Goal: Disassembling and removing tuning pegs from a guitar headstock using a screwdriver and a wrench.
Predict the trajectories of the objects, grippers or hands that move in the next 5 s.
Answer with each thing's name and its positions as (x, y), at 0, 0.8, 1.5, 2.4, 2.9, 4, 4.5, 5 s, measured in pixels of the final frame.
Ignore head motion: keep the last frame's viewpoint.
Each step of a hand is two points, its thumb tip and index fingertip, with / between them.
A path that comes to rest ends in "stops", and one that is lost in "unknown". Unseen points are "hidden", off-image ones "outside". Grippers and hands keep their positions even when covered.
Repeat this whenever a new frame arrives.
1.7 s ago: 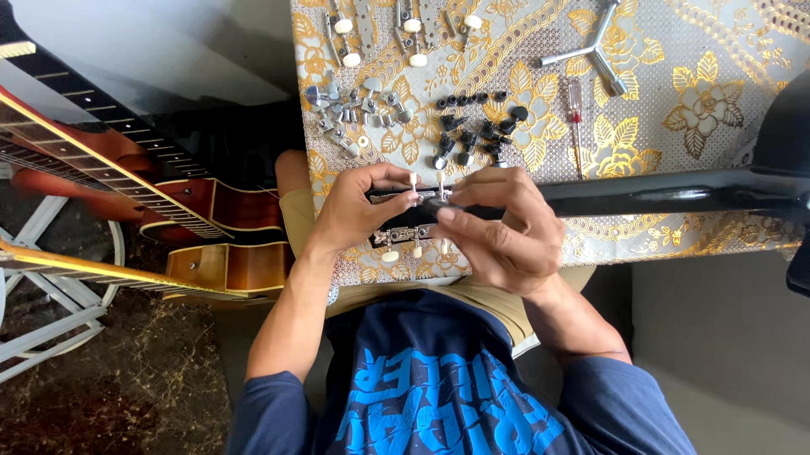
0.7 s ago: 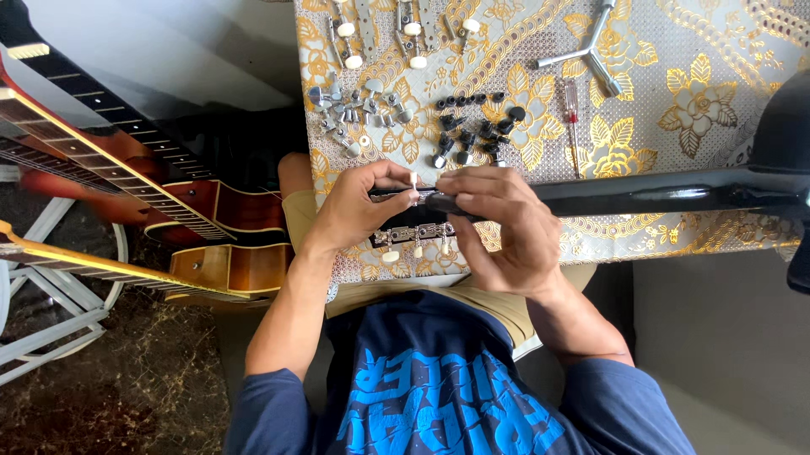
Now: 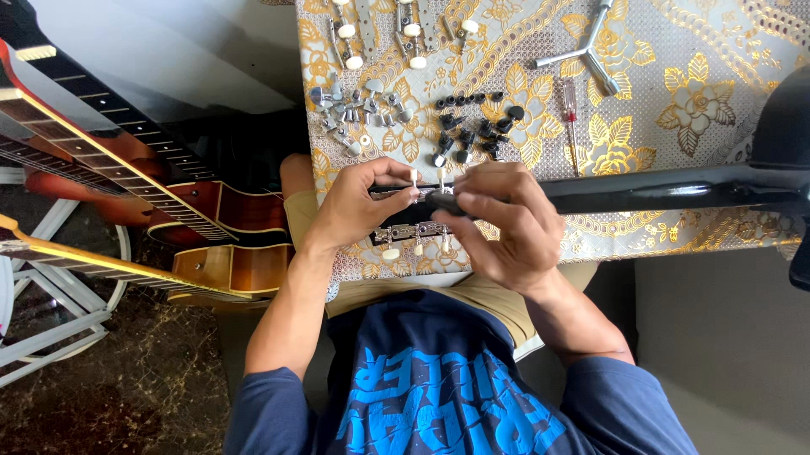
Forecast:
black-handled screwdriver: (442, 201) (438, 199) (496, 218) (467, 179) (461, 175) (520, 202) (503, 216) (508, 214)
left hand: (413, 193)/(417, 177) (413, 194)/(418, 176) (420, 193)/(419, 177) (395, 176)/(410, 175) (399, 178)/(415, 175) (422, 185)/(429, 174) (433, 210)/(438, 194) (446, 214)/(451, 198)
right hand: (442, 209)/(456, 198) (436, 219)/(448, 201) (486, 228)/(499, 208) (457, 179)/(447, 178) (452, 176)/(445, 178) (463, 196)/(463, 200) (447, 210)/(448, 215) (452, 212)/(455, 216)

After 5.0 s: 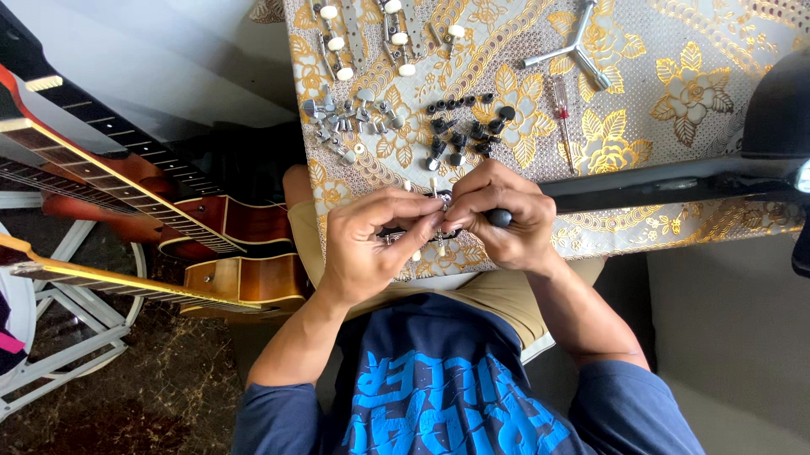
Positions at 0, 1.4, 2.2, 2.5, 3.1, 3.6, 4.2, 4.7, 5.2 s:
black-handled screwdriver: (497, 217) outside hidden hidden hidden hidden hidden hidden (424, 150)
small metal string post: hidden hidden hidden hidden hidden hidden (342, 202) (348, 179) (371, 119)
left hand: (436, 220)/(440, 204) (366, 208)/(368, 194) (357, 203)/(362, 208) (403, 229)/(398, 196) (402, 242)/(388, 224) (401, 244)/(384, 219) (340, 214)/(340, 184) (347, 190)/(352, 168) (369, 130)/(373, 114)
right hand: (442, 217)/(446, 221) outside (491, 229)/(495, 196) (495, 230)/(496, 198) (497, 229)/(496, 198) (500, 231)/(499, 196) (490, 226)/(491, 197) (415, 192)/(406, 189) (404, 163)/(407, 173)

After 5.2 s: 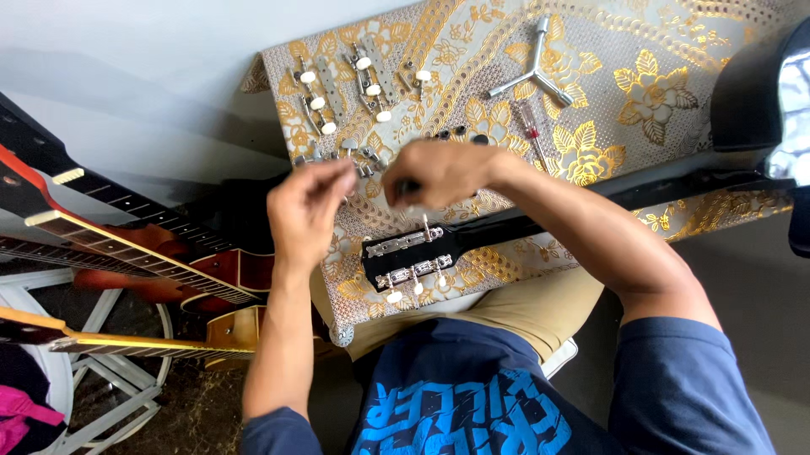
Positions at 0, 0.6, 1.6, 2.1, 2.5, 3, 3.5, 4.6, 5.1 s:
black-handled screwdriver: (408, 187) (447, 31) hidden hidden hidden hidden hidden (450, 234) (447, 233)
left hand: (352, 178)/(354, 164) (396, 51)/(412, 52) (419, 230)/(419, 212) (434, 242)/(434, 235) (431, 244)/(432, 230) (432, 243)/(432, 235) (435, 247)/(431, 242) (435, 241)/(433, 237) (436, 241)/(433, 235)
right hand: (390, 202)/(395, 210) (424, 49)/(440, 47) (495, 189)/(505, 249) (462, 200)/(474, 258) (456, 213)/(438, 256) (464, 210)/(454, 260) (449, 239)/(439, 236) (447, 248)/(456, 233) (452, 240)/(455, 226)

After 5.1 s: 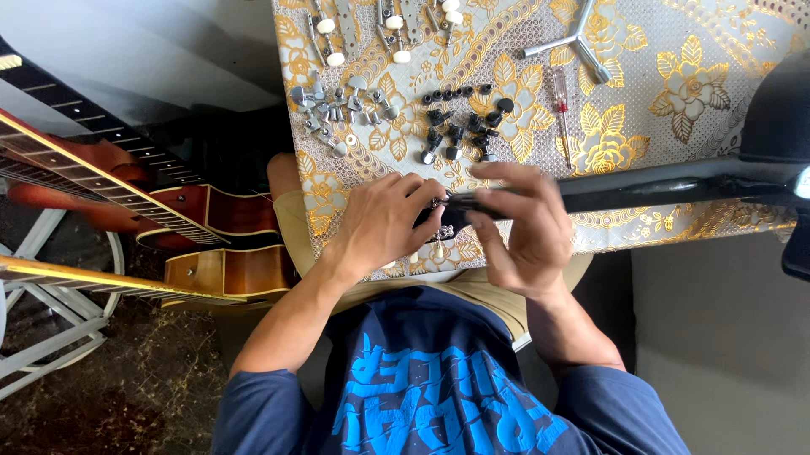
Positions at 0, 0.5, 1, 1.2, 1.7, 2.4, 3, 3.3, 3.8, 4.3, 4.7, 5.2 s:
black-handled screwdriver: (468, 201) (473, 202) (470, 200) (468, 203) (465, 206) (469, 202) (471, 202) (472, 202) (476, 207) (468, 211) (476, 214) (485, 220)
left hand: (441, 207)/(438, 200) (440, 206)/(439, 201) (439, 208)/(437, 201) (438, 208)/(438, 202) (436, 208)/(435, 202) (437, 207)/(438, 202) (442, 207)/(444, 186) (417, 196)/(402, 182) (437, 205)/(431, 184) (434, 210)/(435, 200) (436, 207)/(435, 202) (446, 221)/(447, 214)
right hand: (473, 209)/(479, 194) (468, 209)/(474, 191) (474, 207)/(482, 193) (464, 210)/(479, 205) (457, 221)/(476, 215) (471, 210)/(478, 201) (468, 210)/(490, 201) (472, 210)/(481, 202) (470, 217)/(486, 204) (464, 222)/(485, 210) (482, 227)/(496, 221) (455, 215)/(452, 208)

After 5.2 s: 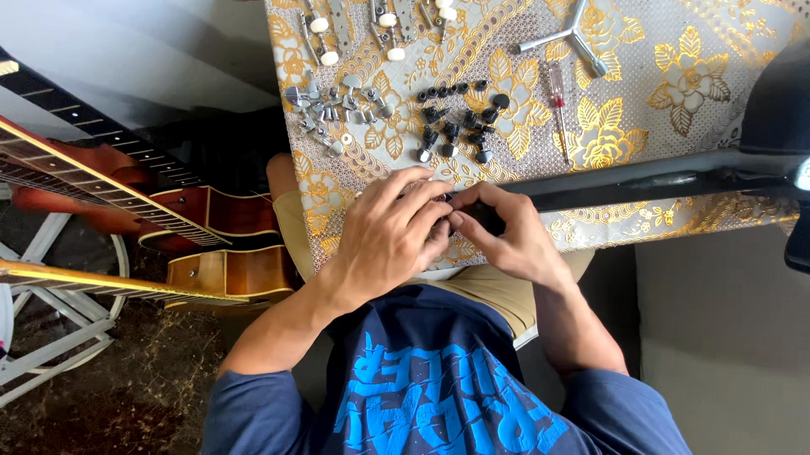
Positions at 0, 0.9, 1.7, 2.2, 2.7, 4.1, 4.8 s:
black-handled screwdriver: (483, 217) (483, 187) (547, 212) (551, 213) hidden hidden hidden
small metal string post: hidden hidden hidden (411, 156) (400, 71) hidden hidden
left hand: (445, 219)/(445, 212) (451, 171)/(430, 168) (453, 173)/(410, 201) (400, 161)/(413, 156) (402, 85)/(400, 74) (413, 65)/(408, 77) (432, 199)/(412, 194)
right hand: (454, 213)/(451, 206) (463, 189)/(462, 199) (448, 187)/(451, 204) (446, 189)/(453, 205) (451, 193)/(452, 201) (462, 13)/(446, 27) (424, 183)/(427, 182)

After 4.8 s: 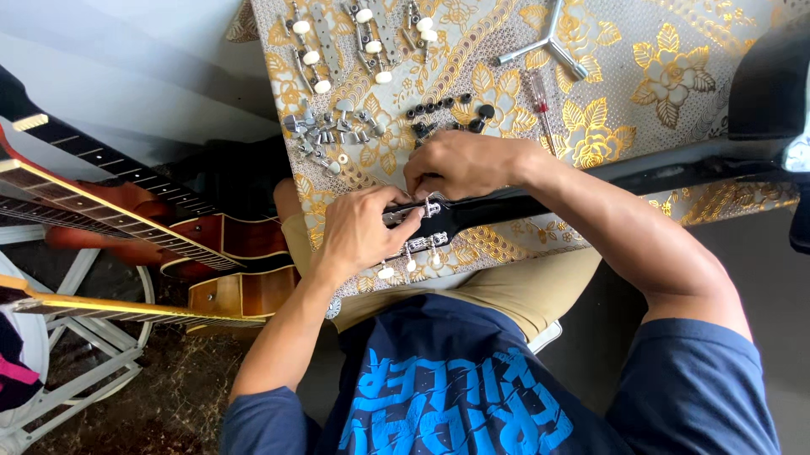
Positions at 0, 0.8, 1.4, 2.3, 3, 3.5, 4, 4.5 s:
black-handled screwdriver: hidden (475, 53) (480, 88) hidden hidden hidden hidden (367, 278)
tuning peg with white button: (427, 203) (447, 24) hidden hidden hidden hidden hidden hidden
left hand: (422, 211)/(405, 207) (358, 221)/(350, 209) (349, 235)/(334, 203) (361, 250)/(333, 209) (379, 255)/(349, 203) (383, 256)/(368, 218) stops
right hand: (414, 196)/(417, 194) outside (487, 17)/(514, 48) (395, 250)/(444, 284) (379, 246)/(406, 293) (364, 304)/(358, 323) (367, 292)/(393, 313) (364, 304)/(367, 284)

